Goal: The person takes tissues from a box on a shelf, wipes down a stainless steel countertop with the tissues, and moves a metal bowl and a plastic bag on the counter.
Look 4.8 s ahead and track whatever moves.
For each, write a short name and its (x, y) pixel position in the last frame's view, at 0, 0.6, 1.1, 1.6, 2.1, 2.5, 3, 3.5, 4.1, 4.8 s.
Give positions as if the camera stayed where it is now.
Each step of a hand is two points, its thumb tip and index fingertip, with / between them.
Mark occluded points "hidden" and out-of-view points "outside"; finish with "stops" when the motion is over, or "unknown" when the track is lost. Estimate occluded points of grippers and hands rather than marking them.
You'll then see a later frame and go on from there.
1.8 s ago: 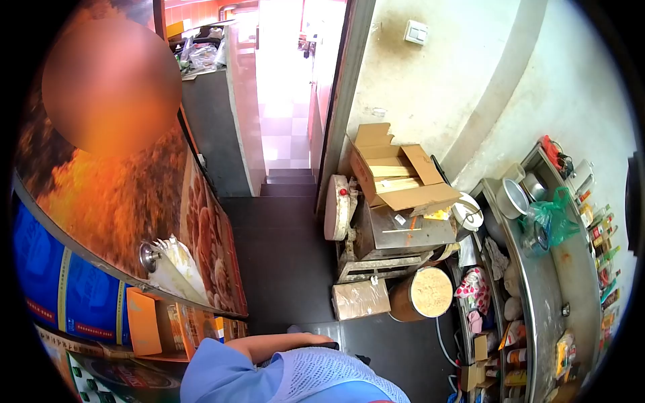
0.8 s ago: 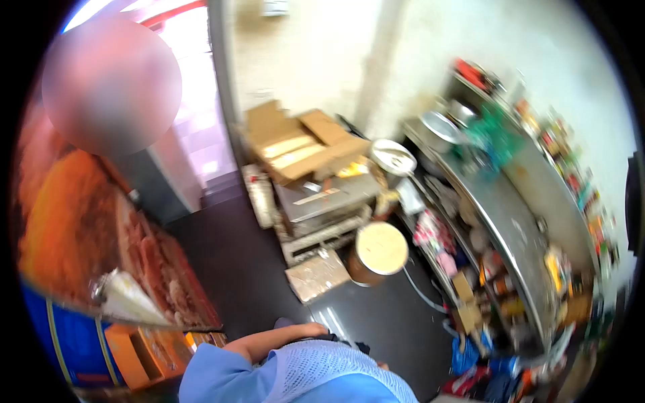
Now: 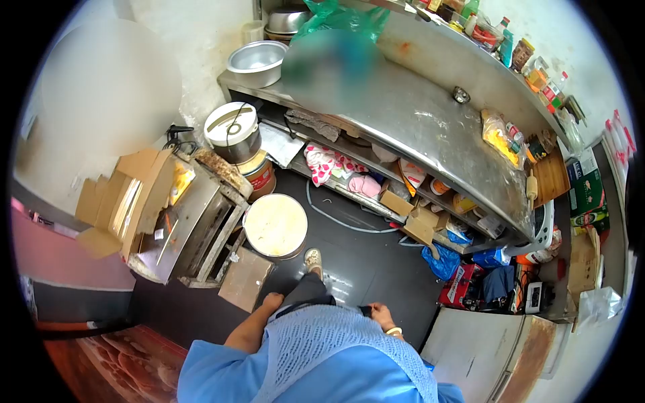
white tissues: hidden hidden hidden hidden outside outside outside outside (388, 97) (390, 75)
left hand: (282, 297)/(281, 298) (285, 233)/(286, 239) (303, 200)/(304, 203) (298, 181)/(301, 185) (291, 177)/(290, 181) (292, 166)/(291, 171) (292, 168)/(290, 170) (281, 175)/(284, 179) (289, 143)/(290, 145) (291, 148)/(292, 152)
right hand: (369, 307)/(367, 308) (377, 217)/(376, 218) (383, 62)/(381, 61) outside outside outside outside outside (373, 104)/(382, 95) (387, 79)/(391, 73)

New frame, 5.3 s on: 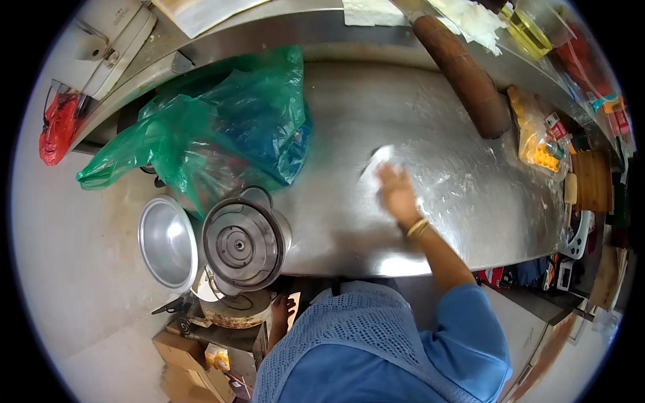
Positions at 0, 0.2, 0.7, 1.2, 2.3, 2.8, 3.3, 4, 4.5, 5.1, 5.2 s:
white tissues: (381, 161) (405, 135) (476, 187) (359, 217) (503, 237) (468, 163) (411, 160) (363, 180) (493, 134) (442, 116) (449, 111)
clear blender jug with dark lid: (245, 245) (245, 245) (250, 241) (256, 238) (276, 238) (353, 244) (306, 235) (292, 230) (292, 230) hidden hidden
left hand: (288, 299)/(290, 297) (263, 294)/(265, 294) (218, 269)/(208, 253) (247, 260)/(236, 246) (251, 261)/(235, 248) (380, 266)/(366, 245) (344, 268)/(334, 250) (341, 262)/(337, 248) (344, 251)/(343, 240) (469, 81)/(458, 73) (474, 77)/(465, 70)
right hand: (384, 186)/(377, 172) (392, 149)/(399, 134) (464, 196)/(472, 183) (356, 229)/(352, 212) (492, 247)/(498, 231) (463, 181)/(465, 166) (405, 176)/(394, 168) (366, 197)/(351, 191) (481, 139)/(488, 126) (424, 116)/(419, 108) (435, 111)/(431, 103)

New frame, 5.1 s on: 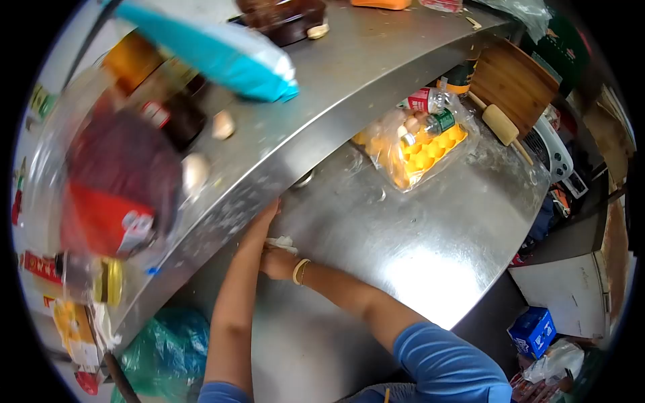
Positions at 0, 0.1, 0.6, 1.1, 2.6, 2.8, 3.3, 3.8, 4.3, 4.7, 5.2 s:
wooden rolling pin: (500, 124) (500, 124) (500, 124) (500, 124) (500, 124) (500, 124) (500, 124) (498, 124) (503, 194) (509, 199) (505, 211)
white tissues: (281, 245) (289, 228) (350, 152) (365, 164) (473, 241) (446, 294) (543, 161) (532, 170) (485, 115) (475, 181) (488, 138)
small steel bowl: (302, 179) (302, 177) (308, 161) (296, 170) (304, 166) stops
left hand: (275, 186)/(268, 183) (282, 169)/(275, 167) (279, 160)/(284, 161) (276, 175)/(279, 176) (309, 394)/(312, 390) (345, 378)/(347, 372) (528, 163)/(522, 164) (517, 150)/(517, 154) (526, 243)/(520, 244) (532, 251)/(526, 249) (527, 261)/(521, 259)
right hand: (262, 266)/(252, 263) (272, 245)/(265, 241) (340, 165)/(340, 149) (345, 172)/(354, 155) (447, 254)/(454, 234) (428, 325)/(423, 300) (537, 168)/(535, 157) (521, 178)/(519, 163) (469, 117)/(468, 107) (471, 207)/(462, 193) (472, 153)/(466, 138)

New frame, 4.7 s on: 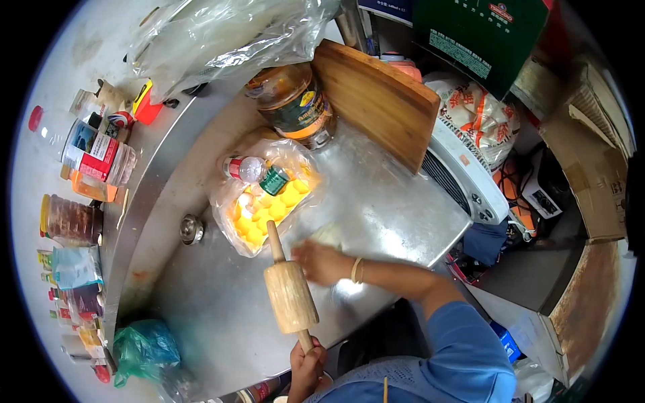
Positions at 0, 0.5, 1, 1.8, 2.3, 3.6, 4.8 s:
wooden rolling pin: (290, 296) (289, 305) (288, 306) (226, 367) (202, 394) (171, 402) (174, 396)
white tissues: (324, 240) (355, 181) (377, 172) (265, 294) (222, 304) stops
white tissues: hidden hidden hidden hidden (88, 380) (87, 346) (72, 358)
left hand: (317, 350)/(317, 344) (316, 354)/(314, 349) (317, 358)/(315, 351) (265, 398)/(263, 392) outside outside outside
right hand: (308, 273)/(301, 257) (324, 208)/(326, 185) (360, 197)/(364, 176) (255, 341)/(244, 334) (132, 384)/(126, 373) (93, 344)/(91, 335) unknown

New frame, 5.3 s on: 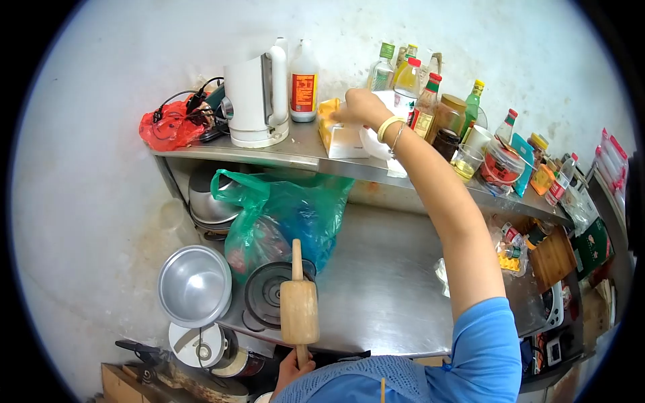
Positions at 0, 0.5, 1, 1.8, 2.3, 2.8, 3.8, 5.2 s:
wooden rolling pin: (299, 311) (293, 312) (286, 312) (285, 324) (282, 309) (322, 308) (395, 291) (397, 329)
white tissues: (379, 126) (374, 228) (365, 300) (324, 321) (352, 275) (402, 233) (459, 253) (378, 322)

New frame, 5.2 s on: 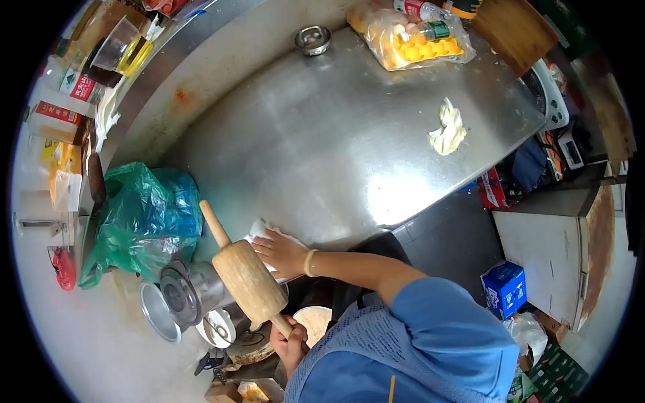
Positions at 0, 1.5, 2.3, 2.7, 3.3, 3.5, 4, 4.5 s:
wooden rolling pin: (249, 281) (388, 175) (434, 157) (447, 120) (466, 101) (469, 101) (465, 105) (472, 103)
white tissues: (270, 245) (447, 78) (512, 95) (483, 66) (484, 44) (490, 51) (484, 44) (507, 78)
left hand: (298, 330)/(291, 321) (437, 231)/(428, 223) (467, 218)/(461, 210) (485, 170)/(476, 166) (503, 141)/(493, 141) (505, 142)/(496, 141) (501, 146)/(492, 146) (502, 150)/(494, 147)
right hand: (271, 269)/(258, 245) (430, 80)/(434, 67) (496, 96)/(499, 87) (472, 73)/(470, 61) (477, 45)/(475, 37) (479, 49)/(485, 44) (474, 43)/(477, 36) (509, 90)/(506, 77)

